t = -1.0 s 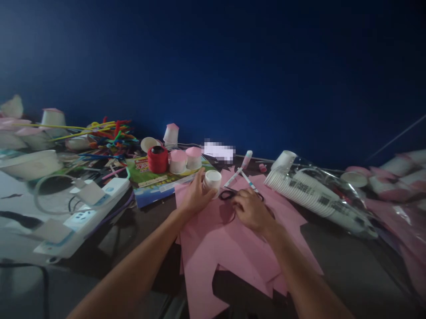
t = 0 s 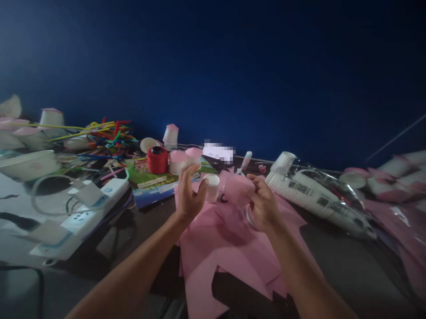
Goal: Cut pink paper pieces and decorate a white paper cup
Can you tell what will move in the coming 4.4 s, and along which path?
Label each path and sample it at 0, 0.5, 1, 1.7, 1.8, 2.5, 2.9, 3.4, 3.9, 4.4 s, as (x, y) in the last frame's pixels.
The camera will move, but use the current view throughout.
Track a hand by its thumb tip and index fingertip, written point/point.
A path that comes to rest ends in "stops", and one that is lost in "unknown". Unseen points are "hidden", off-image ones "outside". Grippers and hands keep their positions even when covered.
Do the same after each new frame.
black-handled scissors: (225, 198) (225, 198) (225, 198) (238, 196) (239, 195) (256, 182) (238, 184) (244, 182) (253, 179) (253, 178)
pink paper circle: (237, 189) (228, 188) (200, 167) (233, 226) (233, 227) (230, 194) (239, 202) (239, 199) (235, 197) (229, 188)
left hand: (206, 180)/(202, 168) (222, 188)/(217, 190) (196, 168)/(196, 168) (227, 216)/(228, 216) (228, 217)/(229, 217) (219, 191)/(217, 190) (226, 197)/(226, 196) (226, 197)/(225, 196) (231, 193)/(221, 200) (235, 199)/(226, 204)
right hand: (244, 187)/(248, 176) (241, 189)/(246, 173) (255, 195)/(251, 196) (254, 196)/(253, 198) (253, 196)/(253, 198) (256, 182)/(255, 182) (242, 189)/(242, 191) (232, 209)/(229, 186) (248, 189)/(244, 178) (243, 187)/(251, 178)

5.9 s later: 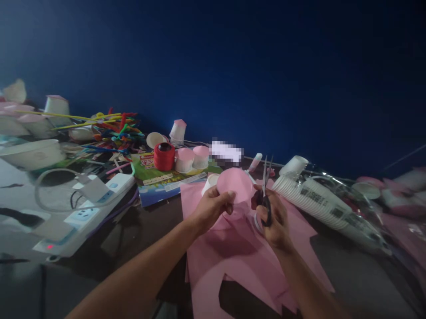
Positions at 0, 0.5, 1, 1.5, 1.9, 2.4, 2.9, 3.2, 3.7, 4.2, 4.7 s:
black-handled scissors: (264, 191) (252, 203) (244, 208) (241, 209) (239, 208) (237, 206) (236, 208) (236, 208) (236, 208) (235, 208) (244, 207)
pink paper circle: (235, 188) (230, 180) (229, 179) (230, 180) (229, 180) (228, 179) (227, 179) (226, 179) (226, 179) (225, 178) (221, 175)
left hand: (237, 192)/(232, 199) (234, 185)/(228, 193) (232, 185)/(230, 196) (232, 184)/(230, 196) (231, 185)/(231, 197) (230, 183)/(229, 196) (229, 183)/(227, 194) (228, 182)/(226, 193) (228, 182)/(226, 194) (227, 182)/(225, 194) (224, 179)/(222, 190)
right hand: (257, 204)/(256, 188) (248, 212)/(244, 203) (239, 218)/(240, 216) (237, 221)/(235, 218) (236, 220)/(234, 218) (234, 220)/(231, 213) (233, 222)/(229, 211) (233, 222)/(229, 211) (232, 221)/(228, 211) (232, 220)/(228, 210) (239, 220)/(238, 211)

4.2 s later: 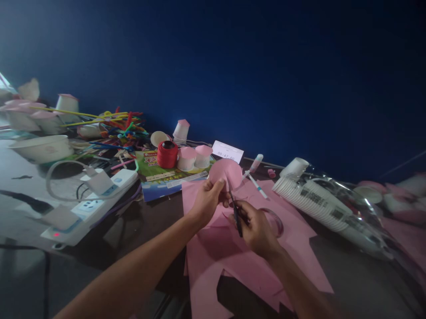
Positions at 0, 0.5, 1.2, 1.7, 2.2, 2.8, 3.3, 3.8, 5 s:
black-handled scissors: (234, 205) (243, 204) (260, 189) (262, 206) (255, 211) (264, 194) (256, 205) (256, 205) (247, 203)
pink paper circle: (226, 175) (221, 172) (238, 185) (246, 195) (247, 192) (234, 183) (227, 175) stops
left hand: (227, 179)/(225, 191) (225, 176)/(222, 186) (238, 189)/(233, 201) (246, 202)/(241, 217) (245, 199)/(237, 211) (235, 189)/(232, 199) (229, 181)/(226, 189) stops
right hand: (231, 217)/(227, 207) (237, 216)/(237, 208) (254, 195)/(253, 189) (258, 203)/(255, 195) (256, 205)/(254, 196) (275, 205)/(256, 198) (266, 213)/(252, 211) (263, 212)/(251, 210) (250, 211)/(243, 209)

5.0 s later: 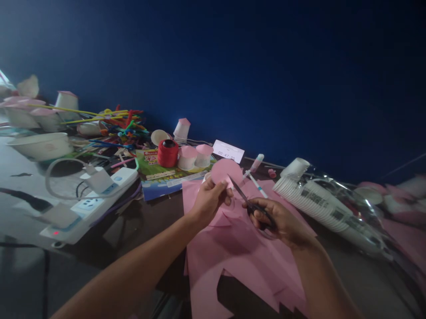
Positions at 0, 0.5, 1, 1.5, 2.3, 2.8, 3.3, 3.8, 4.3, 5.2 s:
black-handled scissors: (248, 203) (247, 202) (246, 202) (246, 202) (248, 201) (270, 197) (256, 207) (255, 206) (261, 209) hidden
pink paper circle: (226, 175) (226, 175) (227, 175) (227, 174) (227, 174) (227, 175) (242, 189) (241, 188) (243, 190) (243, 197)
left hand: (230, 180)/(227, 187) (231, 180)/(227, 187) (231, 181)/(228, 188) (231, 181)/(227, 188) (231, 181)/(227, 187) (231, 181)/(227, 185) (243, 195)/(237, 203) (242, 196)/(235, 206) (245, 198)/(237, 209) (246, 204)/(240, 213)
right hand: (251, 210)/(244, 209) (249, 211)/(241, 207) (249, 211)/(242, 209) (248, 210)/(245, 212) (251, 211)/(244, 208) (277, 202)/(264, 198) (256, 204)/(253, 199) (256, 205)/(251, 198) (254, 194)/(255, 200) (245, 200)/(248, 202)

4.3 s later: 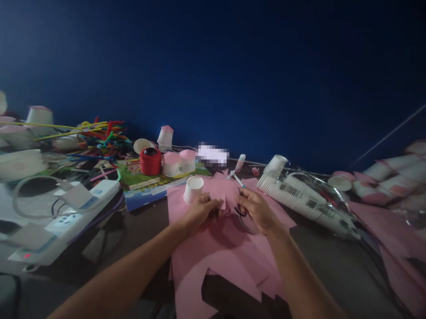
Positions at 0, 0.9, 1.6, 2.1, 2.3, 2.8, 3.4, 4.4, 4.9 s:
black-handled scissors: (240, 208) hidden hidden hidden hidden (234, 196) stops
pink paper circle: (223, 192) (224, 199) (222, 199) (222, 197) (226, 197) (227, 200) (225, 206) (219, 192) (220, 194)
pink and white glue stick: (240, 163) (240, 163) (240, 163) (240, 163) (240, 163) (240, 163) (240, 163) (238, 164) (251, 173)
left hand: (225, 200)/(219, 211) (227, 205)/(222, 214) (226, 204)/(215, 220) (227, 201)/(216, 215) (225, 199)/(220, 209) (224, 204)/(221, 212) (220, 207)/(221, 215) (220, 200)/(218, 217) (222, 201)/(218, 219)
right hand: (233, 195)/(235, 200) (226, 202)/(229, 203) (224, 205)/(224, 193) (226, 207)/(224, 190) (229, 205)/(227, 189) (238, 195)/(236, 185) (250, 186)/(248, 187) (235, 169)/(237, 168) (248, 175)/(242, 174)

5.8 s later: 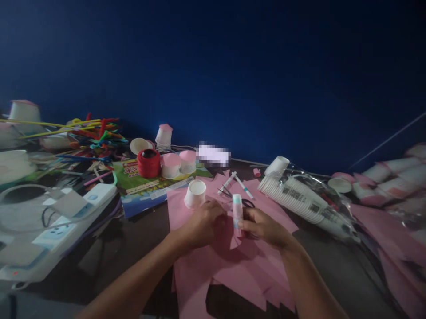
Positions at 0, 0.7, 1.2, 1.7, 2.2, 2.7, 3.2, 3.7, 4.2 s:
pink paper circle: (224, 225) (230, 230) (230, 231) (229, 235) (228, 236) stops
pink and white glue stick: (238, 215) (253, 198) (259, 212) (246, 227) (244, 226) (244, 230) (247, 241) (243, 232) (247, 242)
left hand: (222, 222)/(226, 223) (220, 241)/(232, 227) (224, 240)/(233, 229) (224, 243)/(234, 231) (223, 244)/(234, 231) (224, 245)/(232, 232) (220, 240)/(234, 231) (223, 246)/(231, 234) (221, 241)/(235, 229)
right hand: (236, 223)/(235, 226) (255, 210)/(251, 208) (268, 199)/(260, 204) (243, 227)/(241, 222) (241, 233)/(236, 225) (244, 240)/(236, 232) (248, 252)/(239, 242) (243, 242)/(236, 232) (250, 250)/(241, 239)

